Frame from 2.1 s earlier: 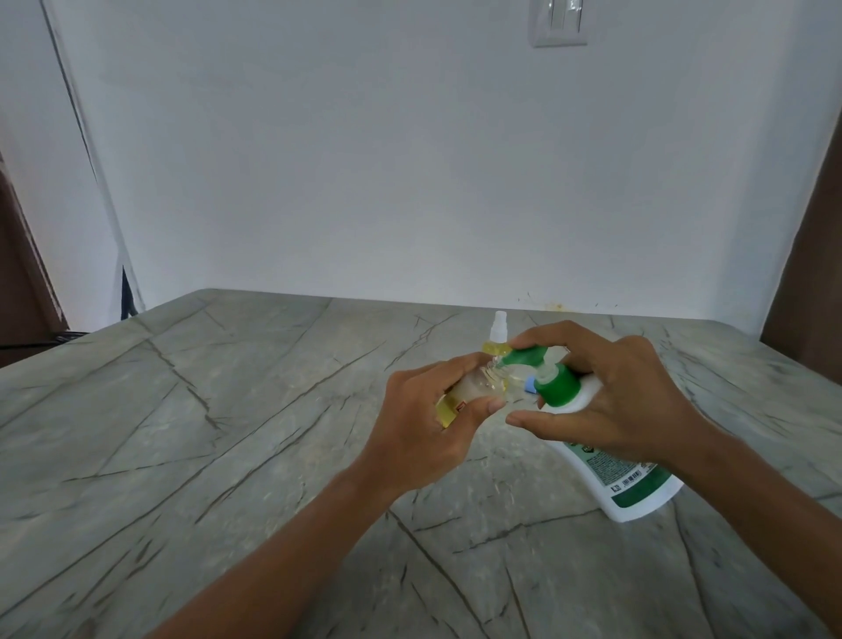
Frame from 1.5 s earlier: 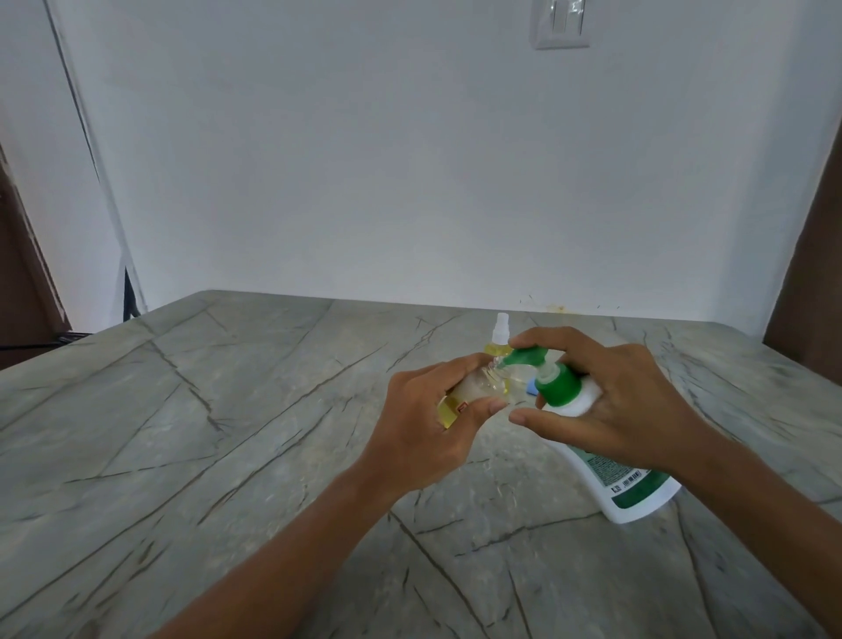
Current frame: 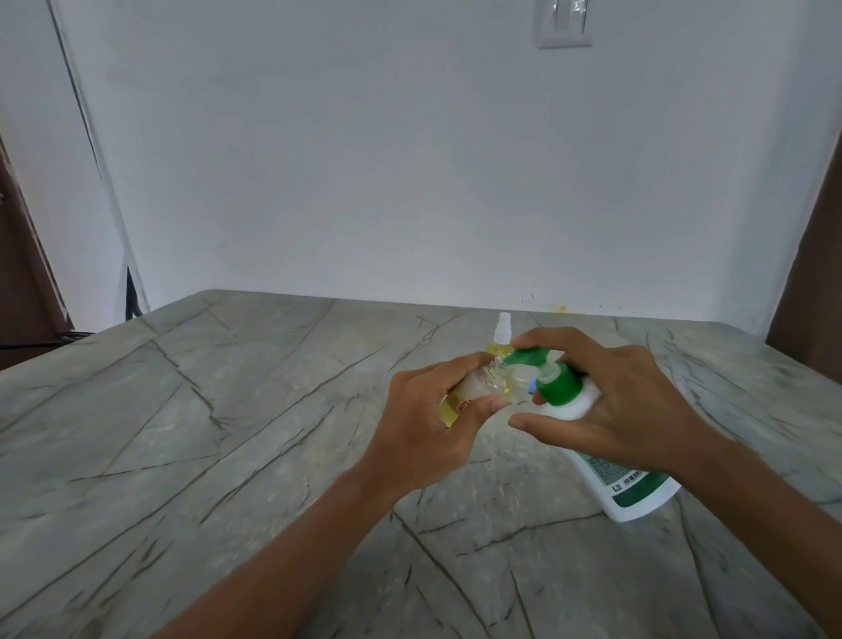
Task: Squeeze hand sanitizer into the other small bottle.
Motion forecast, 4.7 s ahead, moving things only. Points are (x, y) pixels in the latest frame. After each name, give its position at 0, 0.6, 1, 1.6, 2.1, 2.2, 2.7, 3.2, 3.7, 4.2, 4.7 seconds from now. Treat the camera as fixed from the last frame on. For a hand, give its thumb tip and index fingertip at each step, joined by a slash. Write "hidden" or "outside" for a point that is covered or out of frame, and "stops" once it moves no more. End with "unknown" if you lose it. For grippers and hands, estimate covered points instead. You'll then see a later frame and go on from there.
right hand: (513, 423)/(512, 341) (515, 427)/(522, 351) (515, 428)/(512, 335) (515, 422)/(521, 347) (511, 418)/(515, 337) (513, 420)/(519, 340) (514, 412)/(515, 329) (516, 415)/(529, 344) (516, 419)/(521, 335) stops

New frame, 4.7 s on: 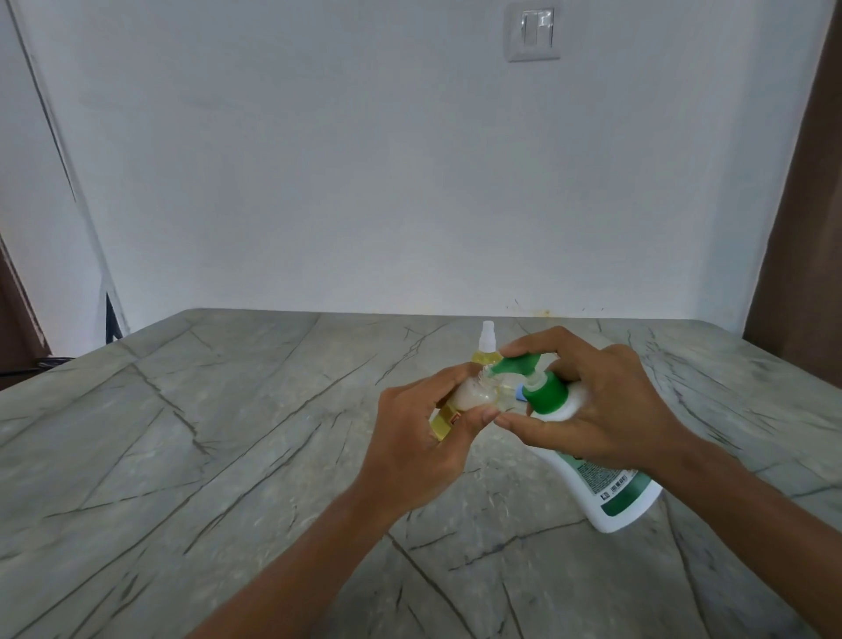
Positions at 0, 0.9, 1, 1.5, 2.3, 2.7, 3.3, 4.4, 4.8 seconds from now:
right hand: (497, 422)/(503, 349) (495, 431)/(501, 349) (495, 434)/(505, 357) (495, 424)/(494, 343) (497, 426)/(492, 332) (492, 423)/(502, 346) (494, 417)/(496, 340) (491, 423)/(507, 348) (497, 411)/(499, 335)

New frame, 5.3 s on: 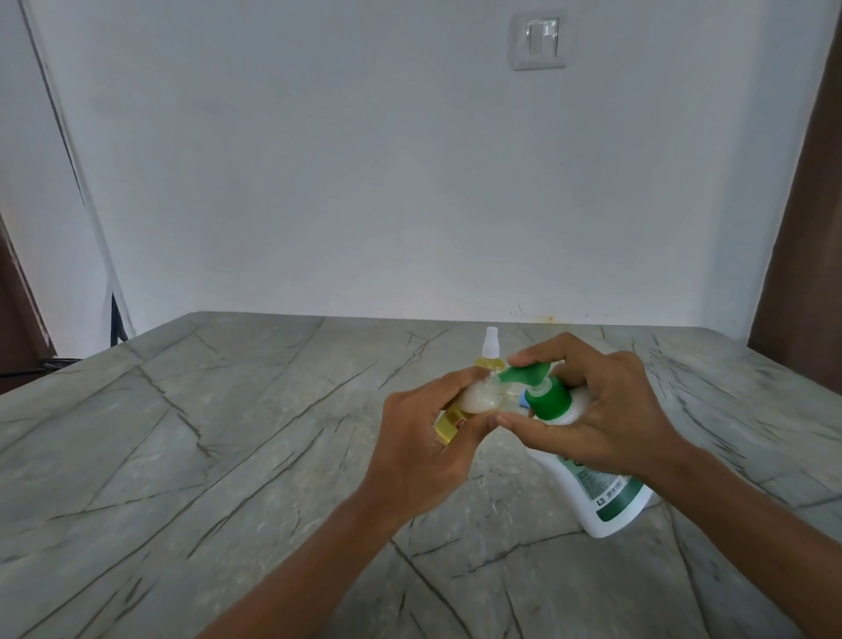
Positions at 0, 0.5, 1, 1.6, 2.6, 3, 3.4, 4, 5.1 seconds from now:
left hand: (505, 408)/(485, 364) (495, 398)/(484, 361) stops

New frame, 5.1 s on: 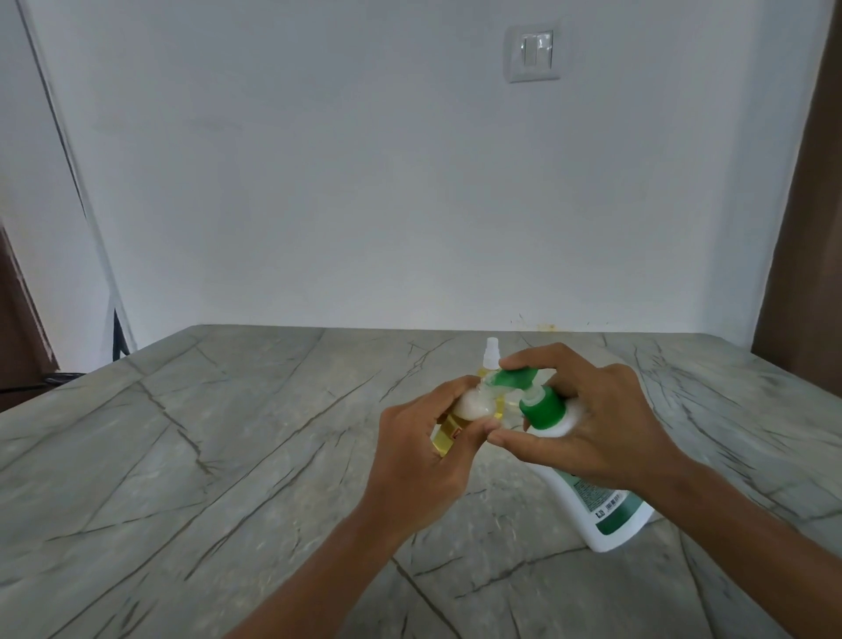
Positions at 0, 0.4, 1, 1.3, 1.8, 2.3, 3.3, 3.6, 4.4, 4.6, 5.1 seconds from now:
white and green sanitizer pump bottle: (579, 470) (577, 469) (580, 471) (582, 474) (581, 470) (580, 471) (579, 471) (581, 472) (580, 473) (593, 477) (596, 476)
left hand: (496, 414)/(478, 376) (493, 412)/(479, 379) (497, 415)/(483, 384) (498, 413)/(487, 380) (495, 412)/(482, 380) (499, 415)/(484, 381) (496, 410)/(482, 380) (496, 414)/(481, 381) (498, 416)/(483, 383) (504, 421)/(482, 385) (504, 430)/(484, 385)

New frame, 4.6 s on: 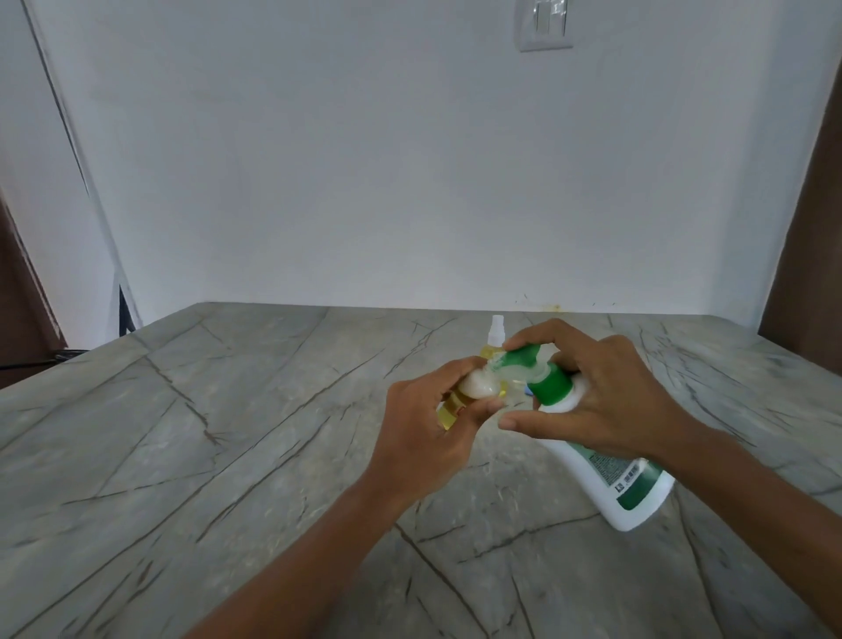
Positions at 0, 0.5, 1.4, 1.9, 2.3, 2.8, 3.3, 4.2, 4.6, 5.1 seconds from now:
white and green sanitizer pump bottle: (597, 448) (601, 448) (601, 444) (599, 441) (605, 446) (603, 444) (598, 443) (610, 446) (603, 427) (604, 421)
small open bottle of yellow liquid: (463, 398) (469, 401) (466, 399) (468, 398) (471, 404) (468, 400) (467, 399) (482, 398) (481, 396) (462, 385)
left hand: (509, 394)/(487, 359) (510, 402)/(490, 360) (506, 394)/(487, 356) (506, 394)/(490, 357) (514, 397)/(496, 361) (505, 396)/(488, 357) (503, 392)/(489, 356) (513, 395)/(494, 360) (503, 390)/(482, 358) (484, 378)/(461, 350)
right hand: (501, 424)/(507, 345) (507, 415)/(518, 353) (509, 414)/(510, 341) (508, 413)/(515, 343) (508, 404)/(524, 353) (506, 413)/(514, 343) (507, 418)/(511, 342) (537, 403)/(520, 327) (549, 401)/(538, 304) (575, 438)/(571, 282)

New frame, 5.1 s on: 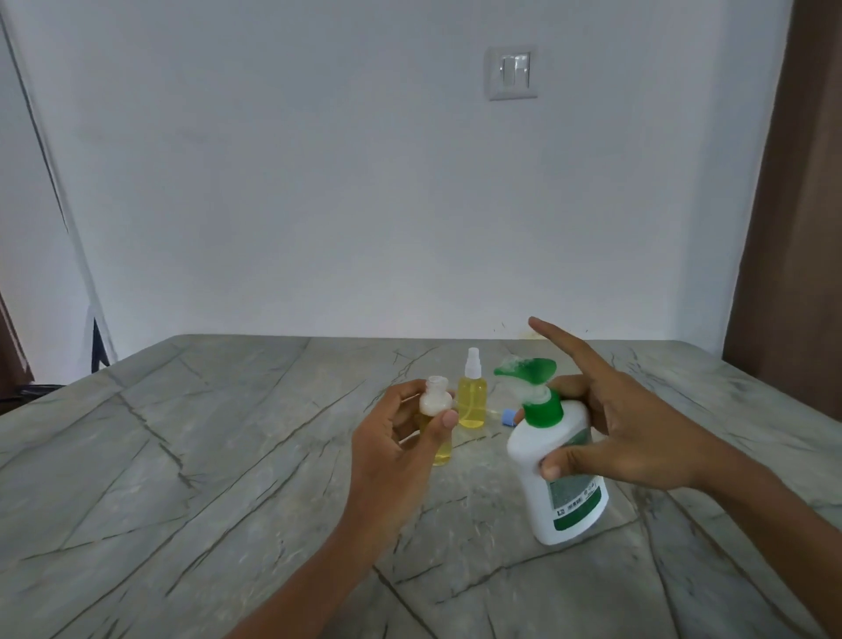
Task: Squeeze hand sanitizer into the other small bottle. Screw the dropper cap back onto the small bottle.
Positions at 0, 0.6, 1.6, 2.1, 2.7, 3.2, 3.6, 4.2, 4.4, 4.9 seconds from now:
white and green sanitizer pump bottle: (555, 461) (506, 497) (565, 389) (545, 406) stops
small open bottle of yellow liquid: (435, 420) (418, 416) (434, 425) (438, 428) (441, 432) (442, 437) (445, 438) (450, 438) (457, 442) (457, 451)
blue dropper cap with tube: (507, 418) (507, 418) (507, 418) (507, 418) (502, 417) (553, 352) (520, 364) (512, 369) (475, 388) (462, 403)
left hand: (455, 414)/(435, 386) (439, 412)/(415, 382) (450, 414)/(439, 402) (456, 417)/(443, 400) (460, 425)/(443, 401) (465, 429)/(449, 405) (468, 432)/(451, 405) (470, 434)/(454, 405) (477, 437)/(461, 411) (477, 436)/(461, 413)
right hand: (542, 472)/(533, 321) (552, 486)/(534, 390) (576, 392)/(583, 356) (589, 357)/(619, 314) (513, 415)/(512, 414) (549, 361)/(544, 342) (518, 381)/(507, 357) (509, 386)/(497, 360) (482, 400)/(460, 377) (463, 410)/(453, 403)

